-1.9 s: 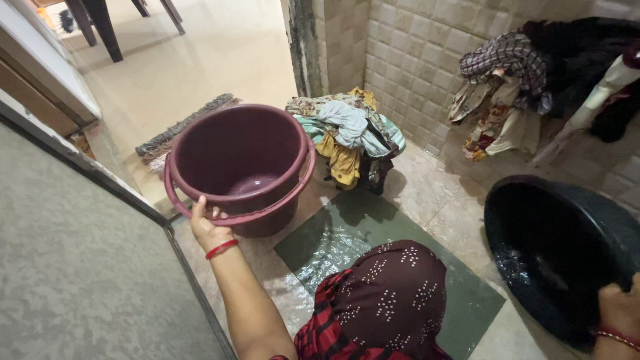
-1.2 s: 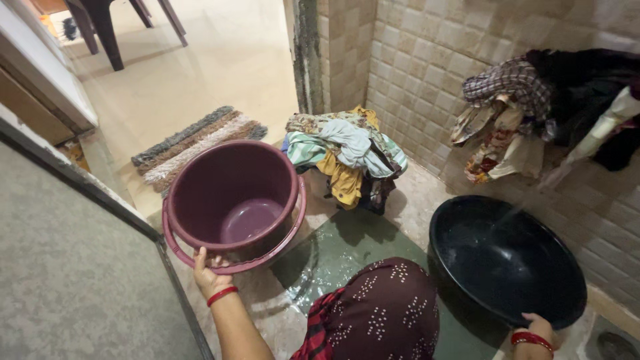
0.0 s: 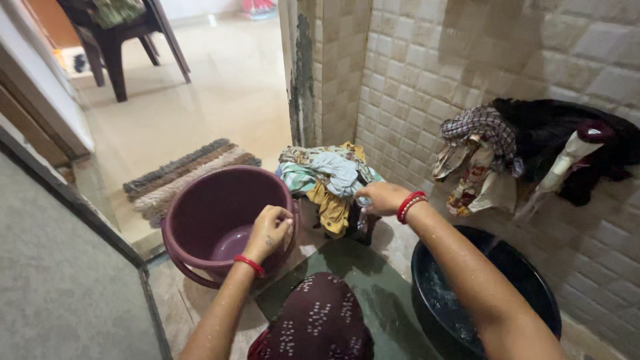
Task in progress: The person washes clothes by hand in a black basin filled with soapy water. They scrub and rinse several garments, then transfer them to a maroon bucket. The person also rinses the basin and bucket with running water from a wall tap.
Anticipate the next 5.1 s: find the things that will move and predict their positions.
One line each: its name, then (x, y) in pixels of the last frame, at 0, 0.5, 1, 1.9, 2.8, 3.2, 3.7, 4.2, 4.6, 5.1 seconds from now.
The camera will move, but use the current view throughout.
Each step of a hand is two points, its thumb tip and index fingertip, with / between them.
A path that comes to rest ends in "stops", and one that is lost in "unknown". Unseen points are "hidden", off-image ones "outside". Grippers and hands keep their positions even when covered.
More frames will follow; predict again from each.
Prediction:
pale blue and patterned cloth bundle: (338, 170) (343, 170) (346, 175) (426, 142) (431, 149) (406, 156) (413, 148) (407, 139) (417, 157) (405, 211)
left hand: (290, 218)/(288, 215) (315, 153)/(321, 147) (329, 167)/(344, 154) (388, 127)/(394, 101) (384, 152)/(399, 143) (388, 161)/(398, 155) (370, 130)/(394, 143) (372, 124)/(375, 120) (428, 199)/(424, 189) (425, 261)/(425, 249)
right hand: (364, 210)/(356, 195) (393, 189)/(388, 176) (383, 191)/(377, 180) (409, 124)/(437, 98) (447, 122)/(431, 114) (402, 145)/(406, 118) (407, 151)/(404, 125) (418, 129)/(414, 120) (417, 138)/(406, 144) (388, 197)/(383, 192)

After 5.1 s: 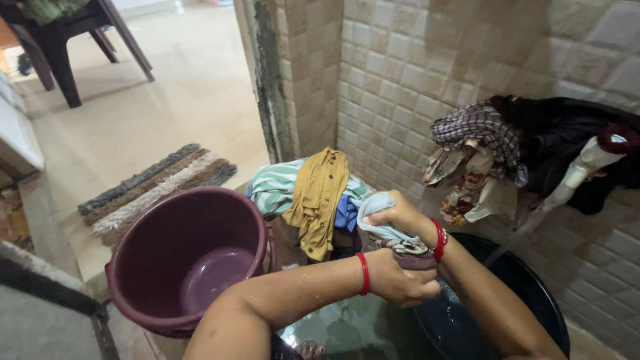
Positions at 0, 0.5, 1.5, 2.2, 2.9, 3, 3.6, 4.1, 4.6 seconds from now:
pale blue and patterned cloth bundle: (392, 232) (237, 179) (205, 291) stops
mustard yellow garment: (318, 200) (318, 200) (316, 197) (320, 156) (412, 236) (397, 258) (386, 299) (393, 287) (381, 285)
left hand: (419, 299)/(418, 287) (154, 124)/(164, 128) (340, 184)/(320, 171) (316, 143)/(303, 125) (405, 229)/(410, 192) (387, 238)/(418, 213) (396, 247)/(396, 230) (391, 274)/(384, 239) (370, 262)/(404, 262)
right hand: (372, 219)/(367, 213) (339, 209)/(326, 170) (401, 159)/(396, 141) (431, 155)/(432, 136) (423, 174)/(432, 112) (474, 164)/(428, 110) (366, 204)/(364, 191) (369, 212)/(374, 198) (405, 312)/(410, 285)

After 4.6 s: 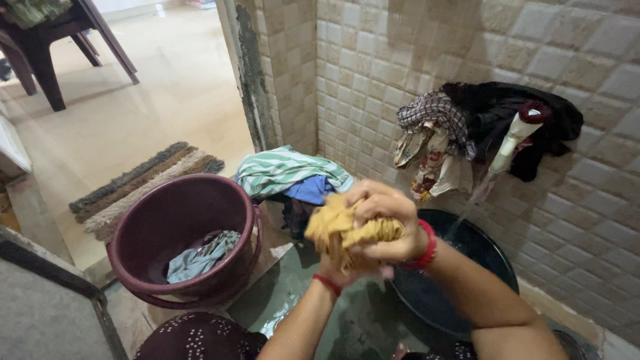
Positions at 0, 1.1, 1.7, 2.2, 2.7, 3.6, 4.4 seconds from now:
mustard yellow garment: (350, 232) (342, 190) (167, 183) (201, 249) stops
green and white striped shirt: (285, 170) (285, 170) (285, 170) (285, 170) (268, 147) (347, 231) (378, 259)
left hand: (343, 221)/(373, 220) (355, 263)/(348, 265) (373, 235)/(372, 228) (337, 215)/(339, 214) (339, 217)/(343, 217) (348, 212)/(347, 192) (386, 224)/(389, 214)
right hand: (361, 234)/(363, 212) (370, 104)/(379, 84) (186, 98)/(206, 79) (264, 188)/(248, 143) (272, 141)/(263, 131) (341, 175)/(343, 158) (351, 190)/(351, 174)

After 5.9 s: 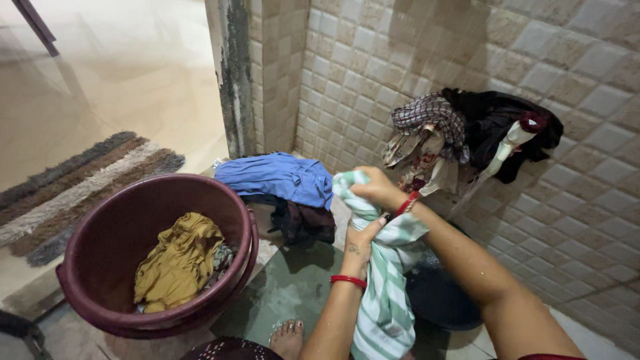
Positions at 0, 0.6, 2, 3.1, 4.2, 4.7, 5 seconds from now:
green and white striped shirt: (382, 265) (386, 253) (400, 248) (237, 154) (180, 267) stops
blue polo shirt: (276, 178) (276, 178) (276, 178) (276, 178) (276, 178) (251, 160) (285, 144)
left hand: (380, 223)/(372, 208) (366, 228)/(378, 218) (382, 235)/(375, 218) (377, 229)/(379, 230) (318, 219)/(322, 219) (291, 213)/(294, 211) (287, 199)/(263, 197)
right hand: (352, 190)/(349, 182) (385, 164)/(353, 143) (376, 185)/(383, 175) (273, 53)/(277, 48) (260, 188)/(260, 150) (273, 147)/(273, 136) (327, 133)/(328, 117)

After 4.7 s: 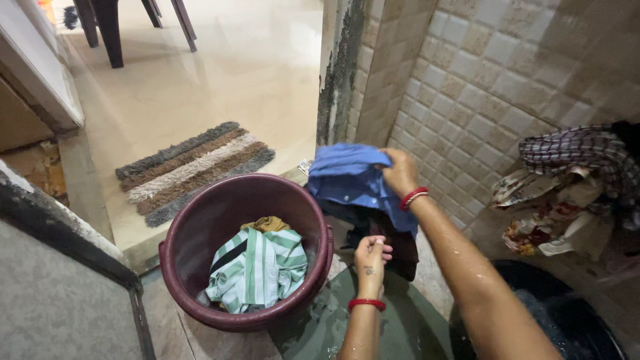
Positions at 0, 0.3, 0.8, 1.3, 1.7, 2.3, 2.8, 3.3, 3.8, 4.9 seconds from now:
blue polo shirt: (358, 182) (430, 213) outside hidden hidden outside outside outside outside outside
left hand: (380, 239)/(384, 238) (382, 227)/(356, 217) (443, 245)/(414, 210) outside/(550, 270) outside/(549, 327) (520, 346)/outside (507, 319)/(482, 293) (486, 305)/(509, 316) (532, 340)/outside (515, 316)/(492, 301)
right hand: (376, 165)/(379, 153) (454, 168)/(459, 149) (539, 311)/(526, 255) (617, 358)/(633, 315) (590, 296)/(605, 269) (637, 293)/(574, 234) (458, 282)/(458, 270) (553, 254)/(500, 220) (541, 260)/(520, 254) (445, 297)/(445, 295)

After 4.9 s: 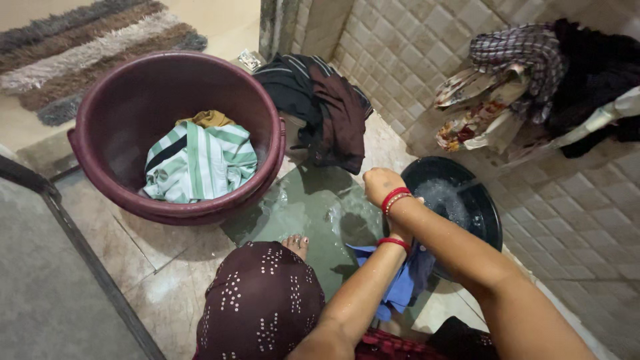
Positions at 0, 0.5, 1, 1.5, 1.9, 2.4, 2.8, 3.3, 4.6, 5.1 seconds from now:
blue polo shirt: (395, 270) (394, 212) (460, 229) (458, 162) (421, 153) (413, 183) (403, 156) (435, 209) (482, 285) (395, 127)
left hand: (426, 197)/(410, 187) (406, 196)/(422, 190) (418, 227)/(444, 220) (436, 168)/(451, 131) (409, 121)/(432, 95) (432, 177)/(437, 158) (455, 152)/(450, 135) (534, 214)/(508, 204) (454, 262)/(499, 241) (377, 105)/(383, 75)
right hand: (372, 187)/(372, 185) (461, 181)/(457, 135) (574, 165)/(567, 159) (530, 186)/(533, 154) (430, 217)/(417, 195) (394, 195)/(375, 183) (425, 181)/(410, 161) (541, 182)/(527, 124) (465, 158)/(443, 156) (518, 152)/(466, 114)

